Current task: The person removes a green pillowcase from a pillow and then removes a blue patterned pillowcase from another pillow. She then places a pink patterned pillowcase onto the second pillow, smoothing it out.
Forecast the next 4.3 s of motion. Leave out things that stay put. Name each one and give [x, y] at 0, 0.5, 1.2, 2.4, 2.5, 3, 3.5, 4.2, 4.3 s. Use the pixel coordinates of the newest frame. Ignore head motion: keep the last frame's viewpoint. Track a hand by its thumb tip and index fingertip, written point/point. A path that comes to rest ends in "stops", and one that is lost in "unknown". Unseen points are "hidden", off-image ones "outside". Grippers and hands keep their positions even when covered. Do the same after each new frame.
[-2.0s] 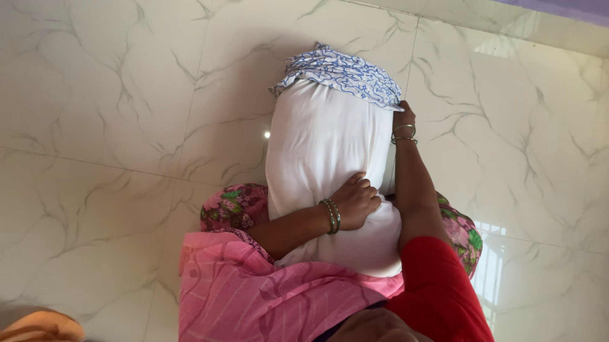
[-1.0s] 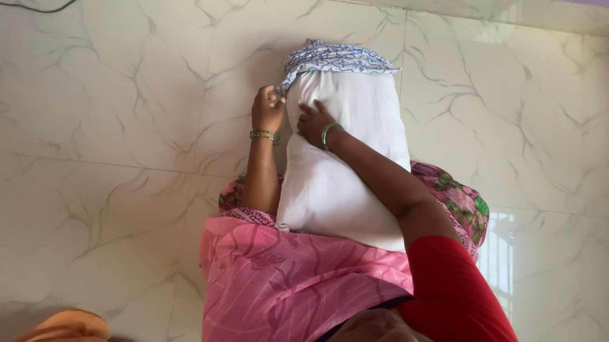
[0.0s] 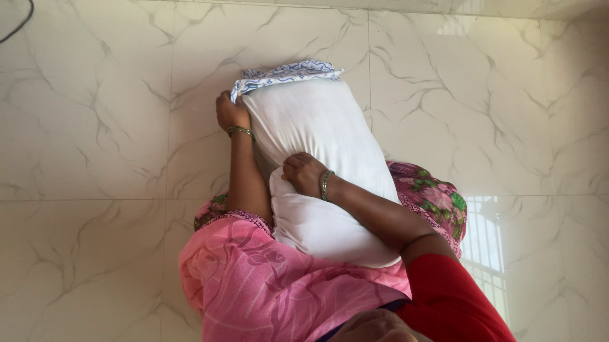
white pillow: [322, 166] [332, 150] [300, 118] [291, 113] [291, 112] [348, 185] stops
blue patterned pillowcase: [287, 74] [224, 107] [189, 124] [199, 119] [198, 126] [200, 123] [200, 122] [262, 144] [282, 150]
left hand: [239, 94]/[231, 93] [164, 111]/[156, 114] [177, 114]/[164, 108] [191, 110]/[180, 106] [213, 109]/[201, 104] [225, 110]/[215, 105] [223, 110]/[214, 105] [258, 149]/[251, 134] [267, 159]/[261, 141]
right hand: [284, 178]/[287, 173] [323, 144]/[325, 141] [324, 161]/[348, 138] [379, 125]/[397, 138] [374, 125]/[391, 137] [378, 141]/[394, 134] [312, 126]/[317, 108] [316, 160]/[321, 143] [318, 162]/[324, 140]

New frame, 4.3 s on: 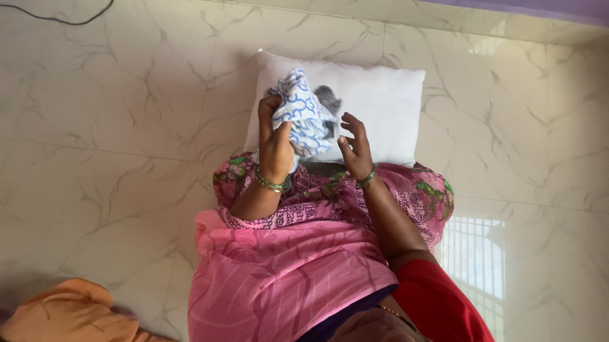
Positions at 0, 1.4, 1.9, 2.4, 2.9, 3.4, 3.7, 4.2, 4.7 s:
blue patterned pillowcase: [303, 116] [350, 91] [337, 146] [376, 156] [364, 160] [360, 140] [384, 74] [344, 158] [352, 154]
left hand: [286, 123]/[282, 104] [205, 112]/[202, 73] [256, 184]/[263, 176] [282, 202]/[292, 183] [283, 187]/[284, 181] [286, 169]/[286, 151] [211, 52]/[197, 52] [272, 203]/[270, 196] [266, 188]/[256, 189]
right hand: [338, 137]/[347, 115] [541, 142]/[606, 137] [374, 209]/[387, 207] [491, 191]/[487, 202] [430, 192]/[441, 187] [424, 156]/[431, 142] [592, 80]/outside [411, 230]/[404, 217] [462, 212]/[457, 202]

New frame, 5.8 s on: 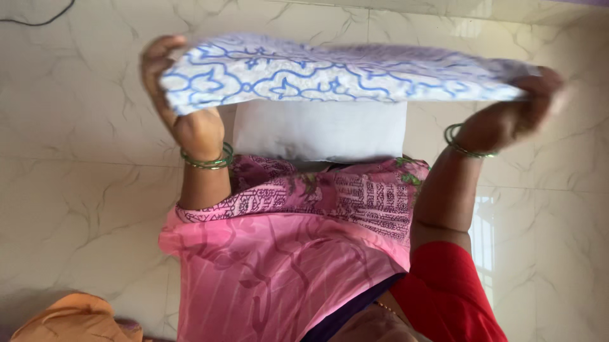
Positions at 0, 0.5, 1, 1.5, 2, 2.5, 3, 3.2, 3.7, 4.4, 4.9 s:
blue patterned pillowcase: [338, 74] [323, 147] [329, 149] [344, 150] [337, 134] [324, 97] [369, 71] [335, 142] [330, 116] [328, 104] [339, 112]
left hand: [184, 76]/[186, 65] [244, 203]/[244, 199] [271, 176]/[276, 150] [314, 79]/[301, 57] [289, 46]/[282, 44] outside/[218, 2] [179, 92]/[162, 82] [223, 210]/[240, 207] [236, 162]/[238, 157] [234, 82]/[232, 73] [211, 184]/[208, 176]
right hand: [507, 96]/[509, 92] [405, 193]/[398, 189] [395, 167]/[392, 158] [391, 132]/[405, 126] [426, 116]/[434, 117] [463, 72]/[462, 61] [564, 147]/[569, 127] [461, 205]/[442, 195] [441, 164]/[434, 156] [443, 93]/[443, 78] [493, 211]/[478, 188]

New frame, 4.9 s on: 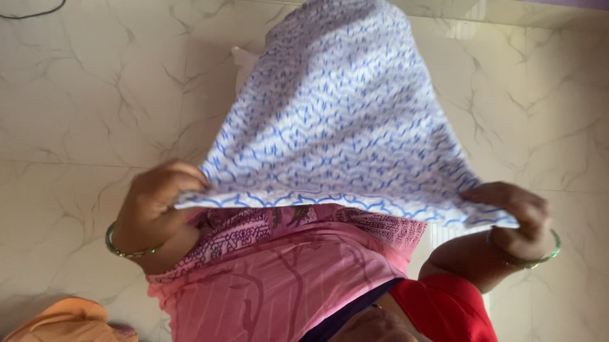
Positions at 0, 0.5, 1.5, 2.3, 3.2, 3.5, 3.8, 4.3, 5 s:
blue patterned pillowcase: [335, 119] [328, 147] [326, 103] [325, 104] [325, 104] [327, 104] [329, 108] [335, 106] [337, 101]
left hand: [205, 196]/[202, 188] [231, 228]/[230, 223] [248, 48]/[242, 48] [262, 82]/[246, 66] [271, 127]/[253, 114] [271, 146]/[256, 137] [262, 157]/[253, 152] [260, 148]/[259, 143] [240, 85]/[229, 77]
right hand: [493, 219]/[477, 196] [441, 229]/[427, 225] [411, 57]/[417, 69] [350, 85]/[363, 68] [388, 134]/[399, 131] [379, 150]/[391, 142] [393, 152]/[399, 147] [421, 144]/[426, 138] [447, 90]/[468, 83]

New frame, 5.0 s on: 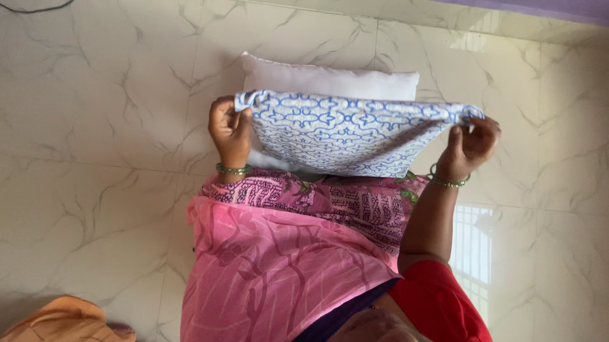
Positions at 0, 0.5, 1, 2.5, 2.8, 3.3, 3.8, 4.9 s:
blue patterned pillowcase: [344, 128] [331, 110] [333, 111] [325, 100] stops
left hand: [250, 108]/[240, 99] [311, 108]/[302, 86] [289, 109]/[275, 91] [206, 211]/[216, 184] [206, 195]/[214, 173] [253, 106]/[255, 91] [313, 69]/[306, 56] [265, 118]/[254, 107]
right hand: [452, 125]/[473, 120] [338, 104]/[346, 87] [367, 100]/[376, 85] [309, 123]/[310, 105] [304, 123]/[305, 105] [300, 112]/[304, 95] [325, 66]/[332, 52] [376, 126]/[396, 113]

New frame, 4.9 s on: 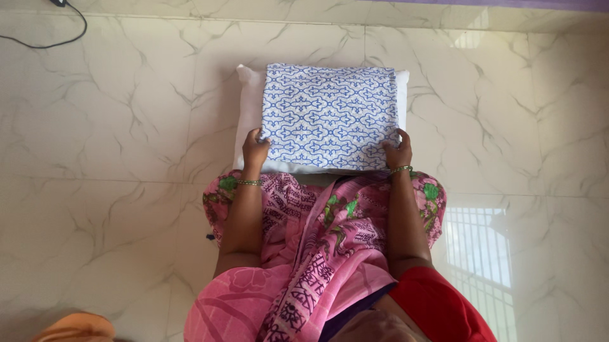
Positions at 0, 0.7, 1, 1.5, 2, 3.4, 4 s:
blue patterned pillowcase: [329, 118] [335, 92] [331, 102] [330, 102] [326, 104] [323, 120] [321, 123]
left hand: [270, 139]/[258, 128] [262, 69]/[255, 52] [266, 118]/[256, 106] [271, 121]/[265, 130] [262, 118]/[261, 134] [261, 135]/[253, 138] [255, 89]/[248, 94]
right hand: [382, 141]/[401, 127] [433, 79]/[438, 68] [402, 124]/[406, 115] [397, 135]/[401, 130] [387, 131]/[392, 139] [385, 138]/[393, 139] [388, 92]/[395, 99]

